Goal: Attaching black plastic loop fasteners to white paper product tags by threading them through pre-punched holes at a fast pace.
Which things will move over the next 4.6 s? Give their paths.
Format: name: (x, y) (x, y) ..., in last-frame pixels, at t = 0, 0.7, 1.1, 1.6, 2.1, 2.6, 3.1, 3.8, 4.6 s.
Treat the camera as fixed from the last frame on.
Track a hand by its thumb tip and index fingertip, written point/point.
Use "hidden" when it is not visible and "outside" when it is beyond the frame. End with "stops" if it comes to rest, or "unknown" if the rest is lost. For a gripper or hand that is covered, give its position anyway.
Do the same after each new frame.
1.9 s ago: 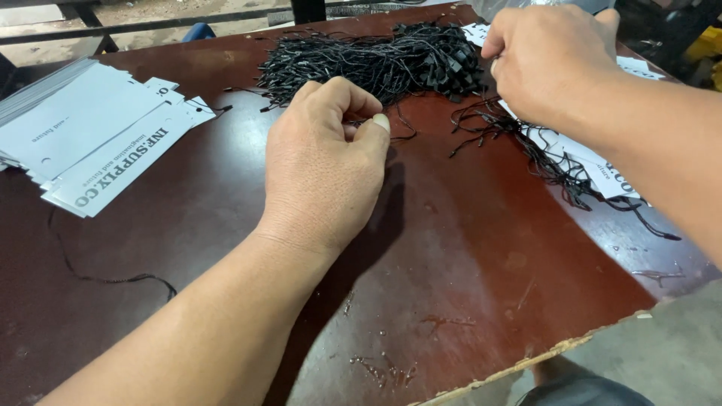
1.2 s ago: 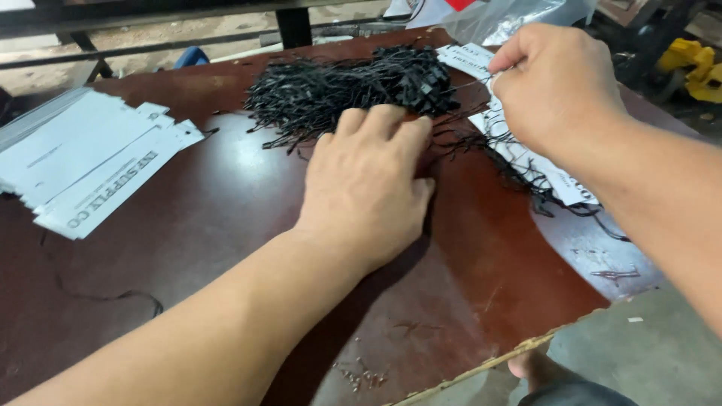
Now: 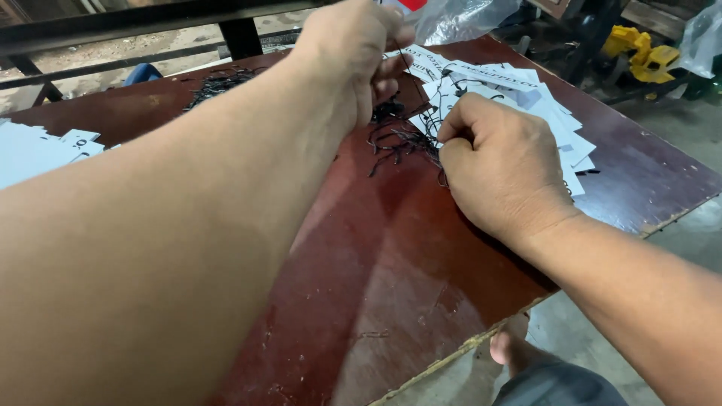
black loop fastener: (415, 83) (329, 194) (333, 203) (331, 206) (334, 206) (334, 206) (335, 206) (352, 190) (372, 172)
left hand: (405, 36)/(404, 18) (291, 109)/(282, 79) (305, 146)/(301, 116) (299, 159)/(302, 122) (305, 152)/(304, 124) (305, 151)/(305, 125) (309, 153)/(300, 119) (340, 199)/(334, 78) (367, 193)/(353, 114)
right hand: (464, 144)/(444, 145) (419, 136)/(430, 111) (400, 144)/(407, 149) (365, 166)/(356, 147) (424, 156)/(414, 126) (458, 148)/(452, 141) (426, 113)/(409, 103) (335, 154)/(345, 191) (379, 124)/(384, 129)

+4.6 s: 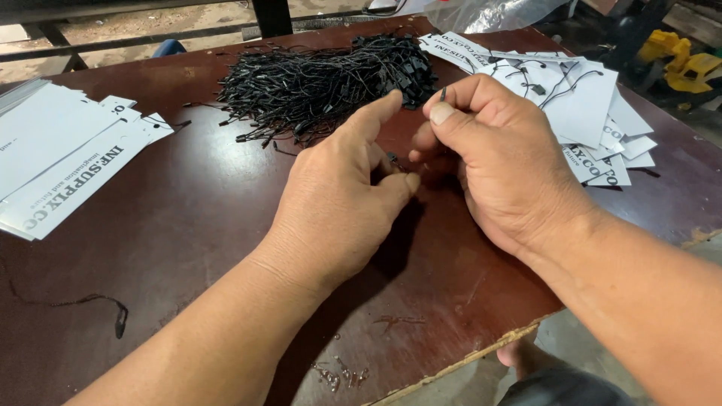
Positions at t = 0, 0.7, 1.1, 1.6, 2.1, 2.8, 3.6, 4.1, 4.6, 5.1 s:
black loop fastener: (415, 158) (412, 202) (413, 201) (412, 201) (413, 199) (424, 181) (425, 177) (412, 177) (423, 184) (426, 182)
white paper tag: hidden hidden (61, 109) (51, 100) (264, 115) (381, 79) (391, 92) (340, 71) (379, 95) (382, 139)
left hand: (409, 179)/(399, 96) (120, 146)/(100, 111) (86, 138)/(60, 147) (73, 104)/(16, 106) (280, 138)/(252, 93) (376, 99)/(373, 102) (375, 110)/(395, 92) (352, 79)/(318, 92) (249, 5)/(392, 79) (397, 115)/(418, 96)
right hand: (427, 108)/(433, 114) (417, 126)/(419, 129) (410, 126)/(415, 138) (406, 127)/(411, 145) (409, 126)/(409, 141) (432, 97)/(431, 111) (428, 101)/(429, 117) (423, 107)/(423, 125) (435, 98)/(438, 116) (428, 109)/(429, 123)

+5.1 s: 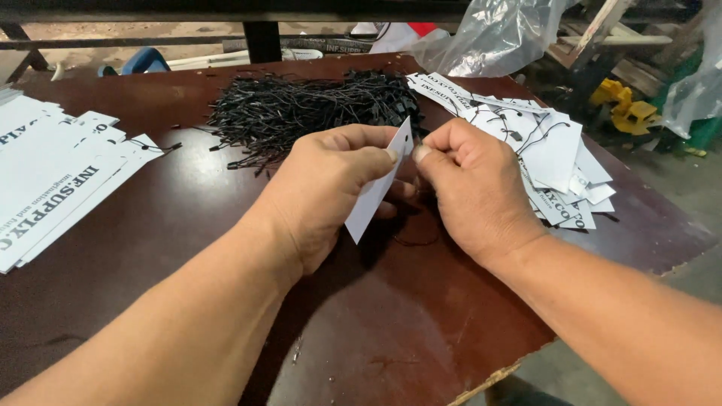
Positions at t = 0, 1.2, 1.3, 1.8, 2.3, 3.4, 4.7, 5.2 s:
black loop fastener: (417, 223) (421, 222) (421, 222) (426, 221) (405, 209) hidden hidden (412, 159)
white paper tag: (379, 183) (383, 189) (383, 188) (381, 190) (417, 221) (390, 217) (430, 160) (498, 103)
left hand: (395, 163)/(414, 144) (394, 181)/(422, 152) (391, 181)/(423, 151) (403, 179)/(427, 150) (389, 167)/(392, 174) (374, 156)/(376, 174) (369, 163)/(364, 142) (377, 175)/(389, 188)
right hand: (421, 154)/(422, 168) (418, 157)/(424, 174) (418, 160)/(425, 178) (420, 160)/(428, 177) (407, 161)/(412, 178) (394, 181)/(406, 193) (438, 161)/(425, 132) (448, 154)/(501, 90)

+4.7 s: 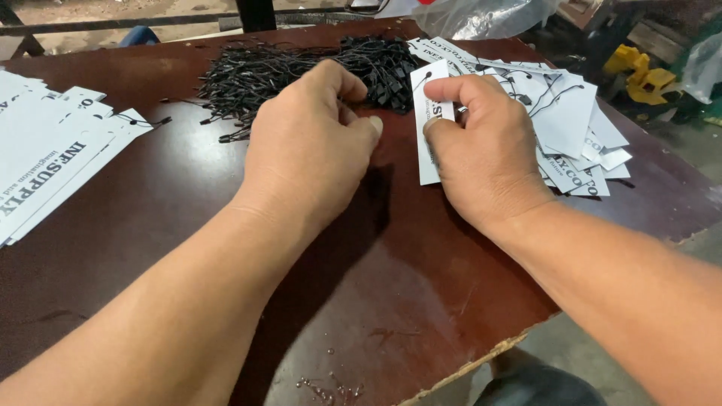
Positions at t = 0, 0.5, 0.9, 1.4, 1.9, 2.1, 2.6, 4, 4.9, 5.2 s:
black loop fastener: hidden (412, 114) (430, 120) (439, 147) (441, 140) (420, 169) stops
white paper tag: (433, 124) (508, 56) (509, 62) (503, 98) (472, 106) (475, 101) (479, 91) hidden hidden hidden
left hand: (367, 126)/(362, 104) (376, 139)/(389, 153) (400, 143)/(412, 143) (410, 164)/(412, 164) (414, 165)/(413, 164) (388, 129)/(394, 130) (310, 141)/(312, 140) (313, 137)/(313, 151) (372, 153)/(377, 130) (355, 147)/(312, 139)
right hand: (442, 124)/(427, 94) (452, 117)/(511, 42) (491, 95)/(540, 29) (482, 130)/(523, 95) (504, 122)/(503, 77) (450, 141)/(456, 131) (469, 134)/(463, 139) (409, 87)/(407, 89) (416, 101)/(415, 110) (410, 105)/(414, 110)

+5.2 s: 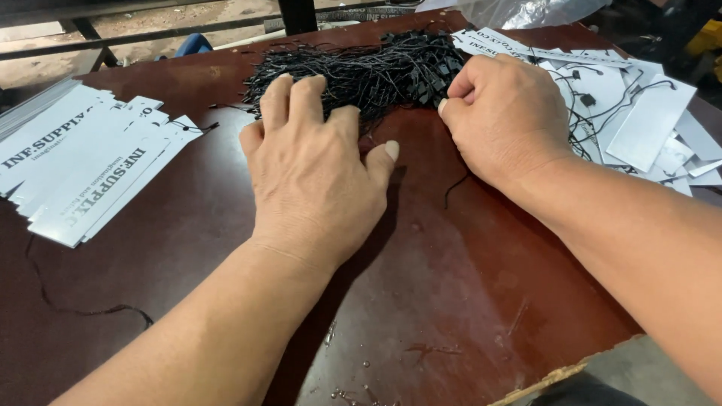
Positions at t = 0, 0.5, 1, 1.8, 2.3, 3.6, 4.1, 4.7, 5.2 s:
black loop fastener: hidden hidden hidden (501, 86) (526, 47) (439, 172) (427, 176) (430, 166) (439, 179)
white paper tag: hidden hidden hidden hidden hidden hidden hidden (111, 187) (128, 143)
left hand: (392, 151)/(349, 143) (398, 153)/(365, 139) (388, 153)/(363, 142) (472, 112)/(497, 43) (438, 21)/(445, 27) (418, 169)/(422, 143) (421, 155)/(416, 131) (418, 152)/(421, 141) (147, 158)/(104, 165)
right hand: (452, 104)/(456, 109) (439, 92)/(437, 88) (479, 65)/(476, 75) (520, 104)/(525, 75) (607, 79)/(590, 59) (474, 131)/(444, 128) (433, 176)/(439, 169) (441, 165)/(446, 172) (446, 156)/(449, 173)

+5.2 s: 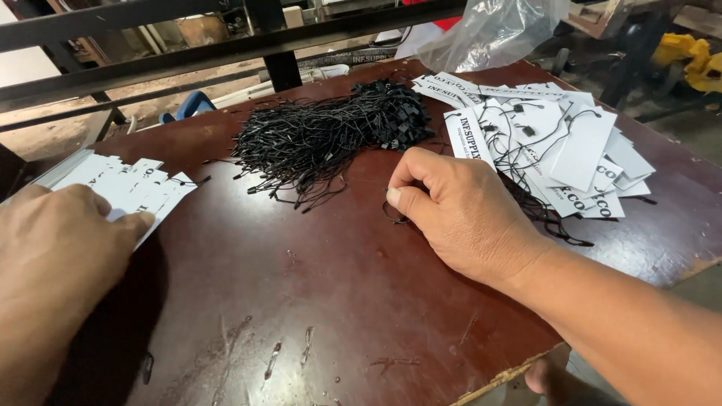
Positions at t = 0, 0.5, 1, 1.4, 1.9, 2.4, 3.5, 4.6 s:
black loop fastener: (393, 212) (392, 214) (397, 210) (403, 211) (393, 200) hidden (357, 176) (436, 154)
white paper tag: (130, 203) (78, 212) (354, 232) (373, 243) (425, 232) (434, 234) (411, 207) (422, 203)
left hand: (146, 213)/(110, 222) (93, 171)/(85, 192) (343, 215)/(368, 185) (392, 193)/(408, 194) (385, 187)/(386, 188) (387, 189)/(383, 202) (296, 160)/(297, 175) (302, 191)/(308, 207)
right hand: (396, 192)/(401, 206) (398, 192)/(400, 205) (401, 181)/(402, 194) (406, 183)/(402, 192) (396, 176)/(396, 194) (414, 170)/(420, 209) (426, 158)/(418, 166) (448, 158)/(455, 148)

